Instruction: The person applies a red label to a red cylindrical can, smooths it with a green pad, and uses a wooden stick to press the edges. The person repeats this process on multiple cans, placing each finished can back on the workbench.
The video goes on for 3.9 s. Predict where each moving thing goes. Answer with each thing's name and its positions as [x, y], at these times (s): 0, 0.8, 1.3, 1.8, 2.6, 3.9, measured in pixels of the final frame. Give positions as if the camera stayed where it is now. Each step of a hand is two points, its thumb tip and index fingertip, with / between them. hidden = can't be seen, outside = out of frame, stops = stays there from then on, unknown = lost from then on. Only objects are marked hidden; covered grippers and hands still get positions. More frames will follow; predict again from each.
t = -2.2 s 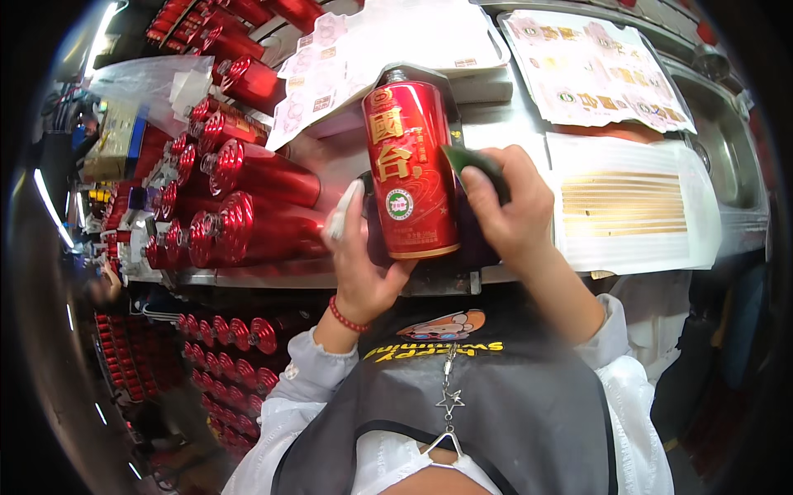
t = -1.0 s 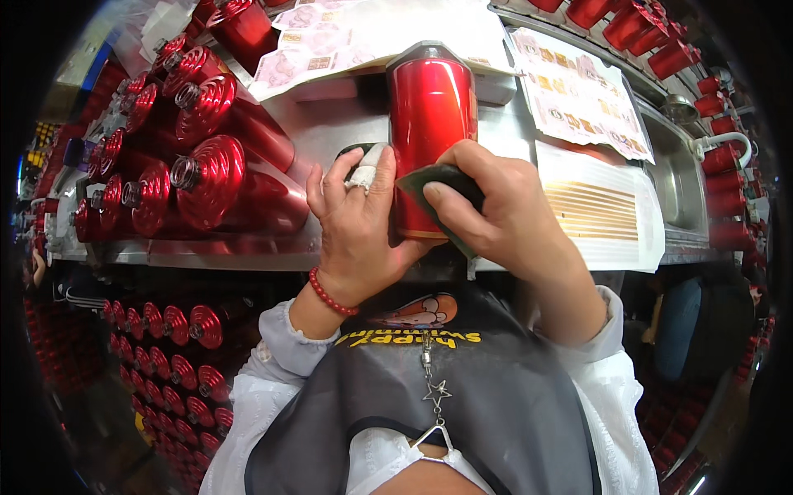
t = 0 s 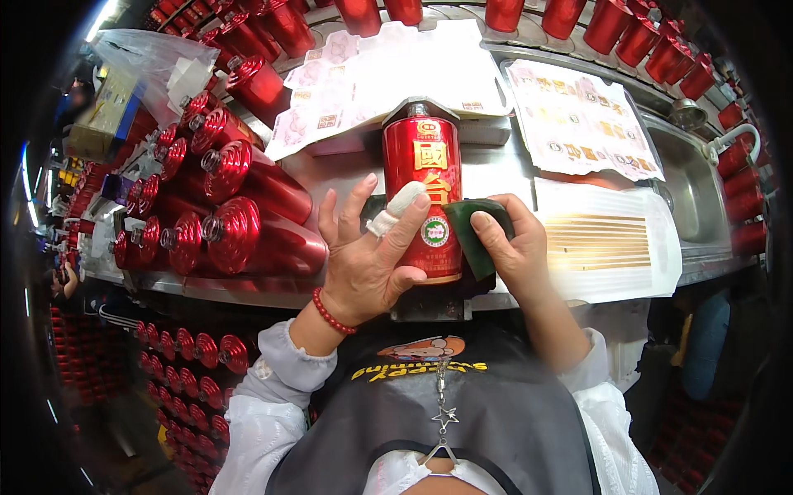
green smoothing pad: [477, 230] [468, 234] [465, 233] [487, 227] [470, 211] [455, 266]
left hand: [433, 274]/[426, 200] [441, 199]/[447, 141] [424, 130]/[428, 106] [453, 230]/[462, 178] [415, 223]/[410, 161] [421, 276]/[378, 207]
right hand: [473, 214]/[474, 212] [467, 220]/[468, 215] [463, 218]/[462, 212] [490, 208]/[483, 210] [457, 216]/[465, 199] [464, 280]/[458, 257]

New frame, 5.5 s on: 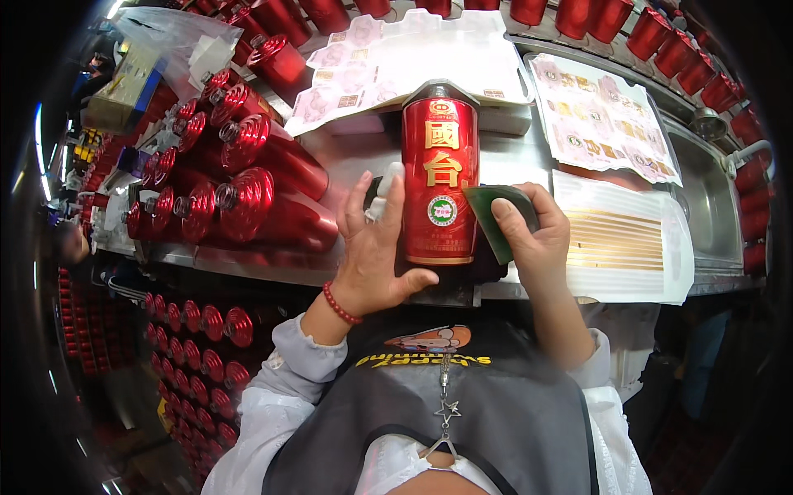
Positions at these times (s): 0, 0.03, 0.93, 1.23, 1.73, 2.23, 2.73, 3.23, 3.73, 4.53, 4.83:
red bottle with gold characters: [440, 179] [441, 179] [438, 176] [437, 175] [440, 179] [482, 212] [123, 286] [177, 224] [157, 226] stops
green smoothing pad: [498, 217] [499, 216] [504, 194] [488, 186] [524, 203] [472, 226] [369, 271] hidden hidden hidden hidden
plain red bottle: [166, 213] [166, 213] [166, 213] [166, 213] [166, 213] [166, 213] [166, 213] [166, 213] [179, 234] [275, 337] [456, 202]
left hand: [445, 269]/[412, 179] [447, 272]/[417, 178] [457, 251]/[461, 198] [457, 252]/[461, 197] [434, 117]/[427, 84] [435, 79]/[462, 96] [59, 283]/[62, 265] [148, 193]/[144, 200] [167, 180]/[166, 180] [216, 202]/[255, 175] [379, 83]/[423, 103]
right hand: [491, 204]/[494, 200] [495, 202]/[496, 200] [505, 176]/[498, 178] [492, 170]/[490, 167] [524, 222]/[524, 186] [489, 298]/[540, 253] [356, 281]/[329, 215] [401, 192]/[374, 179] [430, 197]/[404, 183] [432, 317]/[415, 280] [483, 270]/[494, 210]

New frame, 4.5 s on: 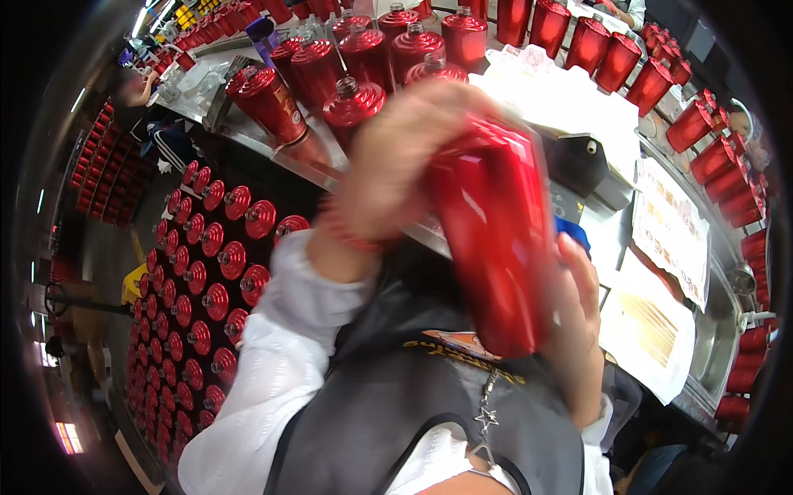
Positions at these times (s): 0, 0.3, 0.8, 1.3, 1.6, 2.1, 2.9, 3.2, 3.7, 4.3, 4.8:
plain red bottle: [493, 235] [569, 228] [557, 213] [566, 206] [557, 211] [560, 206] [569, 207] [568, 205] [543, 199] [548, 196] [555, 199]
left hand: [453, 102]/[489, 109] [554, 109]/[571, 144] [549, 116]/[566, 151] [553, 129]/[557, 126] [531, 285]/[530, 187] [523, 268]/[538, 192] [533, 258]/[530, 179] [532, 257]/[526, 177] [509, 248]/[490, 172] [512, 244]/[495, 163] [525, 246]/[513, 170]
right hand: [517, 307]/[550, 262] [553, 294]/[594, 248] [535, 284]/[579, 235] [539, 281]/[588, 235] [537, 285]/[584, 236] [641, 323]/[640, 301] [623, 351]/[625, 335] [624, 349]/[623, 338] [696, 345]/[693, 340] [697, 313]/[686, 312] [695, 319]/[692, 304]

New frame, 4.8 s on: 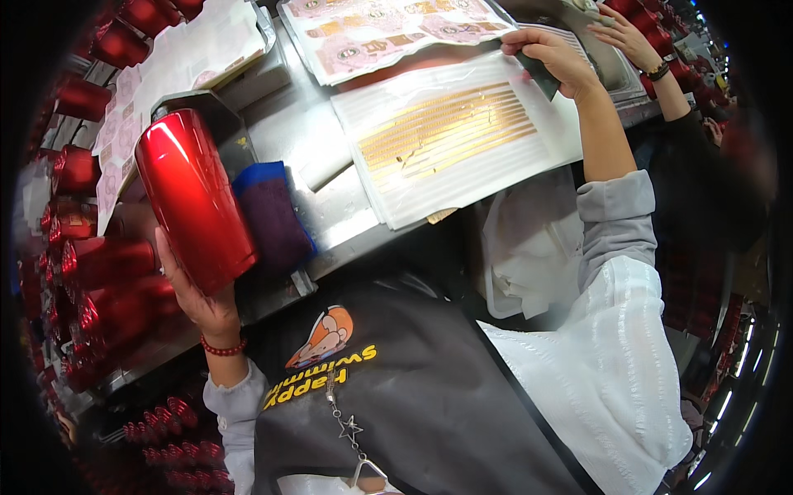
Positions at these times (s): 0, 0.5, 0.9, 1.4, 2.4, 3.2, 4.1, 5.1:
green smoothing pad: [540, 74] [556, 61] [566, 52] hidden hidden hidden hidden hidden
plain red bottle: [196, 200] [193, 223] [194, 214] [198, 197] [196, 198] [207, 190] [192, 202] [195, 202]
thin gold strip: hidden hidden hidden hidden [424, 173] [270, 252] [240, 270] [248, 264]
left hand: [224, 269]/[157, 232] [217, 289]/[155, 266] [221, 282]/[154, 254] [231, 265]/[160, 231] [428, 238]/[407, 178] [242, 267]/[188, 235] [216, 277]/[209, 272] [229, 268]/[201, 261]
right hand: [523, 50]/[502, 42] [521, 79]/[521, 82] [545, 21]/[542, 30] [472, 118]/[448, 103] [449, 179]/[436, 164] [295, 259]/[284, 256] [265, 256]/[271, 247] [262, 261]/[281, 244]

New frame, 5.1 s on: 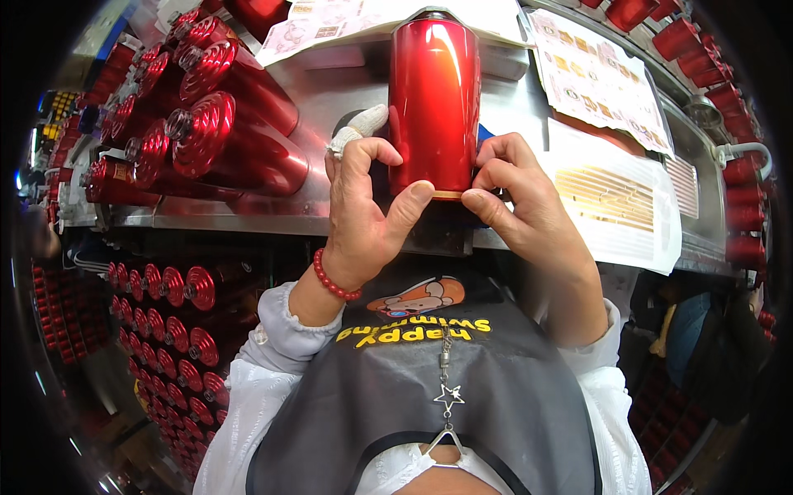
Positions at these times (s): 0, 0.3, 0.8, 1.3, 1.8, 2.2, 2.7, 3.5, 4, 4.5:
left hand: [427, 185]/[396, 160] [410, 179]/[383, 161] [404, 213]/[412, 212] [401, 219]/[423, 224] [406, 206]/[423, 219] [400, 207]/[410, 218] [397, 207]/[413, 220] [396, 209]/[412, 222] [400, 208]/[416, 222] [404, 208]/[423, 222]
right hand: [462, 201]/[482, 198] [462, 198]/[482, 195] [459, 199]/[481, 195] [482, 206]/[501, 207] [481, 205]/[499, 204] stops

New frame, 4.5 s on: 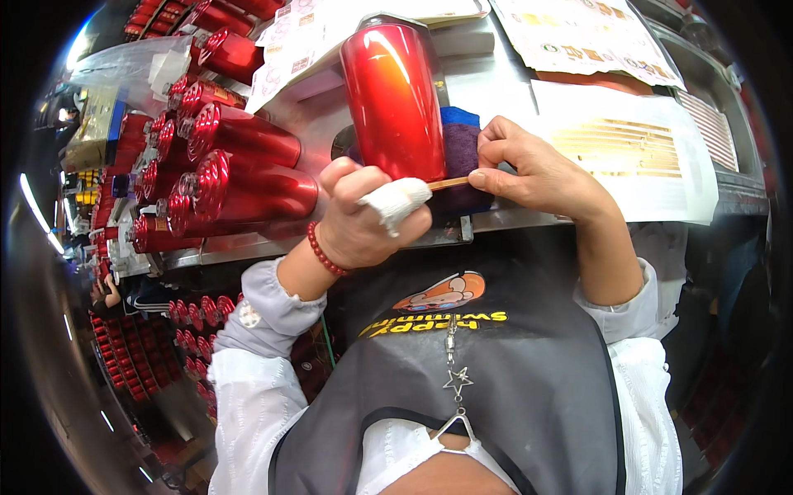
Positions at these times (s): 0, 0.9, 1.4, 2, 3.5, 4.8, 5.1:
thin gold strip: [445, 183] [429, 185] [407, 190] [422, 189] [435, 188] [434, 207] [434, 207]
left hand: [402, 208]/[419, 218] [395, 210]/[410, 218] [404, 194]/[376, 154] [411, 185]/[378, 122] [410, 210]/[432, 208] [393, 216]/[409, 189] [372, 209]/[372, 181]
right hand: [471, 183]/[494, 182] [465, 183]/[486, 178] [475, 181]/[479, 169] [471, 214]/[442, 189] [469, 202]/[445, 164] [487, 12]/[460, 19] outside

